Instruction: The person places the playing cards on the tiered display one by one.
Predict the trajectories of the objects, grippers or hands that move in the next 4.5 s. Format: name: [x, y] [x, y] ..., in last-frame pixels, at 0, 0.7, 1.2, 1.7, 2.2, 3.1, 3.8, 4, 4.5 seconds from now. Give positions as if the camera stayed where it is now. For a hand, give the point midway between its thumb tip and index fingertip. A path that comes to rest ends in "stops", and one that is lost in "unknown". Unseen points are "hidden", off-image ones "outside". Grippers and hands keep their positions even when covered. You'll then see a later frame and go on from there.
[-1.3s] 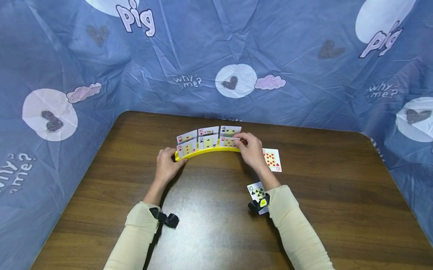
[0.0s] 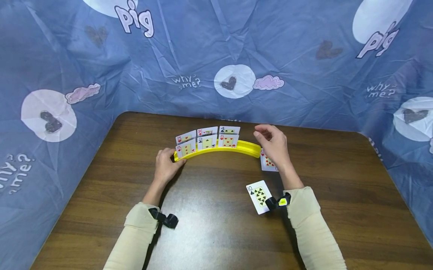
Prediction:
right hand: [251, 131] [263, 133] [267, 140] [266, 149] [263, 154] [264, 155] stops

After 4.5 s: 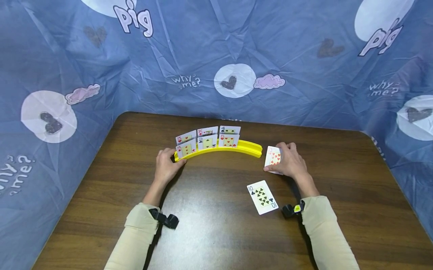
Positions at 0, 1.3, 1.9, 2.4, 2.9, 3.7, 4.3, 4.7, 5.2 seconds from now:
ten of hearts card: [274, 159] [280, 146] [279, 134] [272, 130] [263, 129] [254, 133] [252, 134] stops
right hand: [267, 156] [283, 137] [280, 128] [275, 123] [265, 123] [255, 127] [253, 128] stops

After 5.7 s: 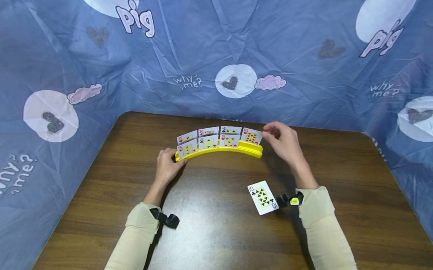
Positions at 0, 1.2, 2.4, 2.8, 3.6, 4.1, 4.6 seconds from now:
right hand: [259, 131] [261, 172] [255, 191] stops

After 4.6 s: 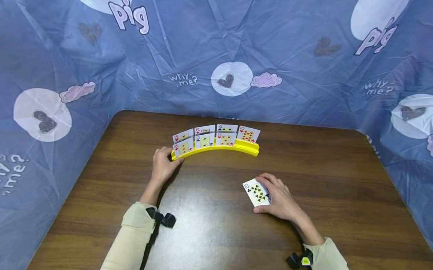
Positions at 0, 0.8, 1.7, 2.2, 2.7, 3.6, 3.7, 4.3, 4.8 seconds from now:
ten of clubs card: [258, 193] [257, 193] [263, 194] [266, 193] [268, 180] [268, 156] [267, 155] [260, 144] [255, 142]
right hand: [250, 190] [250, 191] [253, 190] [263, 182] [270, 174] [271, 151] [271, 149] [264, 139] [258, 137]

